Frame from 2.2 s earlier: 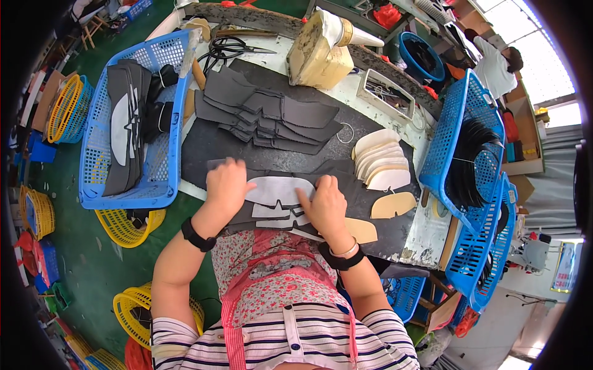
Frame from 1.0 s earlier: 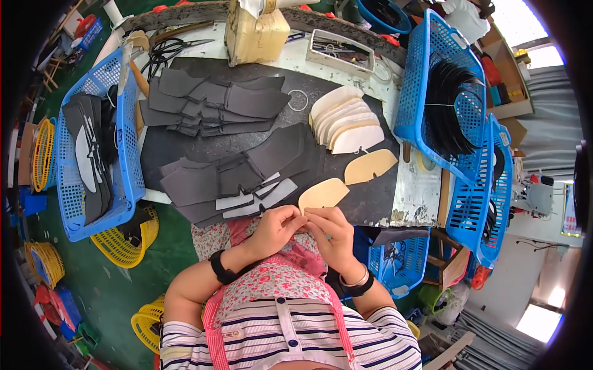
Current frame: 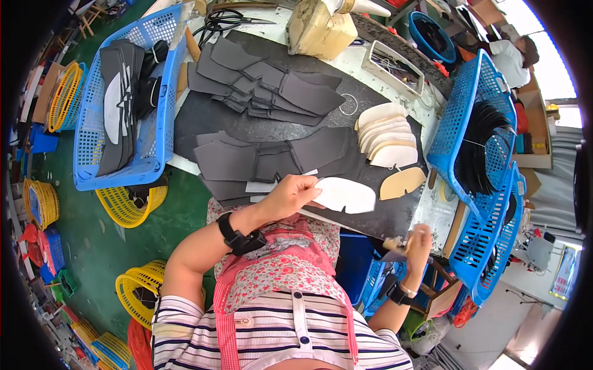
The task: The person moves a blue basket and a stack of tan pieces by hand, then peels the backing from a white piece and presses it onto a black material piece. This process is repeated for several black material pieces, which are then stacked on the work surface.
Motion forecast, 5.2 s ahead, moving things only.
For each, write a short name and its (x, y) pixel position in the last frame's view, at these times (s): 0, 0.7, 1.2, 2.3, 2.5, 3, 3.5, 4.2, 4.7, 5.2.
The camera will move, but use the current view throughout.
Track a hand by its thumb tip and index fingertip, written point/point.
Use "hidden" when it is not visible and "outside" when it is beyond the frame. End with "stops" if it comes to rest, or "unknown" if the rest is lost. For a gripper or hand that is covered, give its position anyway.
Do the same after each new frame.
small stack of tan-backed pieces: (344, 195) (355, 193) (361, 195) (353, 194) (357, 193) (356, 198) (355, 198) (349, 218) (361, 216) (365, 208)
white adhesive piece: hidden (440, 209) (282, 162) (275, 162) (275, 162) hidden hidden hidden hidden hidden
white adhesive piece: hidden hidden hidden hidden hidden hidden hidden hidden (397, 224) (337, 179)
black material piece: (269, 79) (269, 79) (269, 79) (272, 83) (281, 130) (287, 151) stops
left hand: (323, 193)/(312, 201) (335, 200)/(327, 193) (269, 165)/(258, 166) (271, 89)/(276, 76) (287, 144)/(295, 133) (337, 215)/(335, 219) (338, 225)/(333, 222) (318, 218)/(313, 220) (355, 214)/(349, 215) (315, 179)/(320, 173)
right hand: (422, 227)/(418, 231) (459, 243)/(455, 209) (293, 160)/(303, 157) (333, 206)/(341, 193) (334, 205)/(337, 200) (340, 215)/(343, 208) (338, 224)/(336, 218) (366, 258)/(369, 252) (398, 225)/(401, 215) (368, 188)/(367, 158)

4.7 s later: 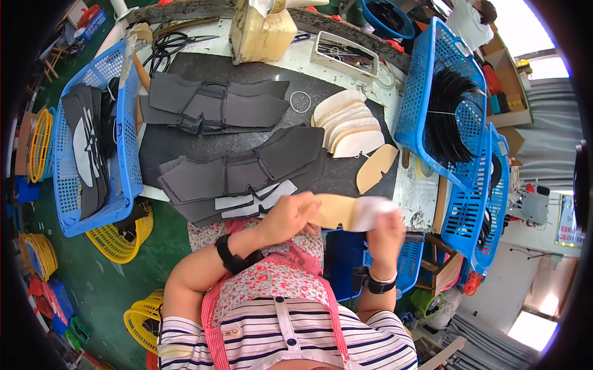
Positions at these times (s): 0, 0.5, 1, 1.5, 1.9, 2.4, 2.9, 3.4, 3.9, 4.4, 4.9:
small stack of tan-backed pieces: (332, 212) (334, 203) (336, 193) (336, 193) (333, 191) (333, 191) (325, 193) (315, 193) (312, 194) (315, 196) hidden
white adhesive piece: (372, 213) (293, 182) (244, 173) (247, 173) (247, 173) (247, 173) hidden hidden hidden hidden hidden
black material piece: (212, 101) (212, 101) (212, 101) (212, 101) (211, 104) (210, 119) (232, 166) stops
left hand: (326, 211)/(322, 213) (274, 185)/(281, 177) (230, 180)/(223, 185) (209, 144)/(203, 131) (215, 127)/(219, 112) (219, 139)/(220, 132) (287, 214)/(282, 206) (303, 222)/(302, 221) (303, 218)/(298, 216) (301, 219)/(296, 221) (280, 234)/(285, 237)
right hand: (375, 213)/(375, 202) (327, 184)/(323, 152) (260, 167)/(273, 166) (303, 188)/(317, 180) (310, 202)/(313, 198) (313, 199)/(315, 195) (319, 210)/(318, 203) (311, 222)/(309, 214) (306, 221)/(305, 215) (318, 212)/(318, 208) (331, 254)/(336, 240)

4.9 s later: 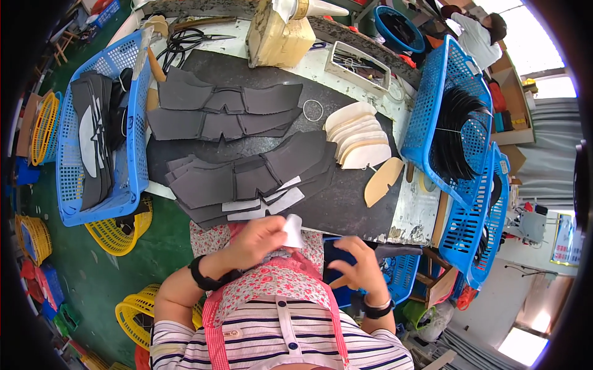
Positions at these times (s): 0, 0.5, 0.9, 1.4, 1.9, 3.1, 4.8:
small stack of tan-backed pieces: (384, 180) (384, 180) (384, 180) (385, 175) (384, 176) (330, 204) (332, 202)
white adhesive piece: (292, 231) (258, 179) (252, 178) (256, 177) hidden hidden hidden
black material piece: (222, 126) (222, 126) (222, 126) (221, 125) (248, 172) stops
left hand: (287, 240)/(291, 243) (248, 190)/(242, 190) (239, 182)/(226, 188) (221, 132)/(223, 113) (249, 198)/(256, 186) (316, 235)/(312, 240) (315, 266)/(319, 255)
right hand: (333, 262)/(339, 249) (270, 178)/(277, 176) (265, 173)/(277, 173) (359, 187)/(373, 187) (371, 206)/(375, 194) (318, 236)/(316, 227) (314, 250)/(316, 237)

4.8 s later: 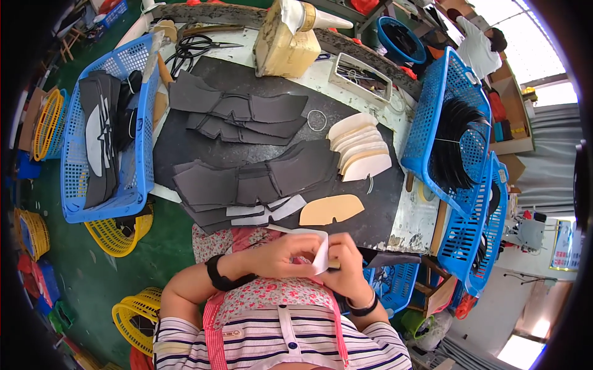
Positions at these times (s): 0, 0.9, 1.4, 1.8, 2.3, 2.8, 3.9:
white adhesive piece: (315, 250) (258, 186) (256, 185) hidden hidden hidden hidden
black material piece: (235, 106) (235, 106) (230, 110) (257, 179) stops
left hand: (316, 270)/(320, 260) (228, 190)/(213, 190) (227, 118)/(229, 106) (256, 202)/(260, 190) (310, 231)/(306, 234) (310, 232)/(304, 233) (314, 229)/(310, 231)
right hand: (315, 255)/(318, 242) (283, 180)/(295, 185) (306, 228)/(313, 214) (312, 230)/(313, 218) (315, 237)/(315, 227) (311, 234)/(311, 227) (315, 230)/(314, 225)

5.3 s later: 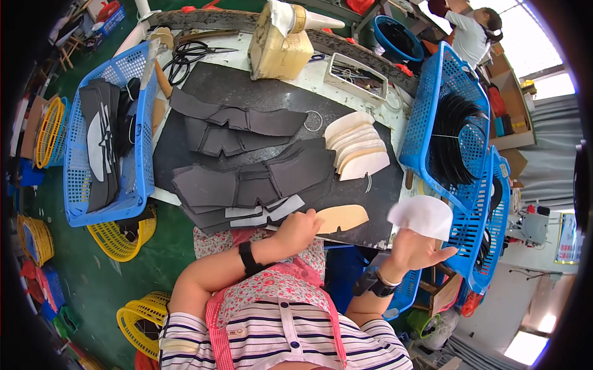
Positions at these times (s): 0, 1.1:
white adhesive piece: (422, 216) (257, 188)
left hand: (320, 228)/(310, 224) (224, 177)/(210, 171)
right hand: (448, 243)/(439, 208) (303, 186)/(318, 189)

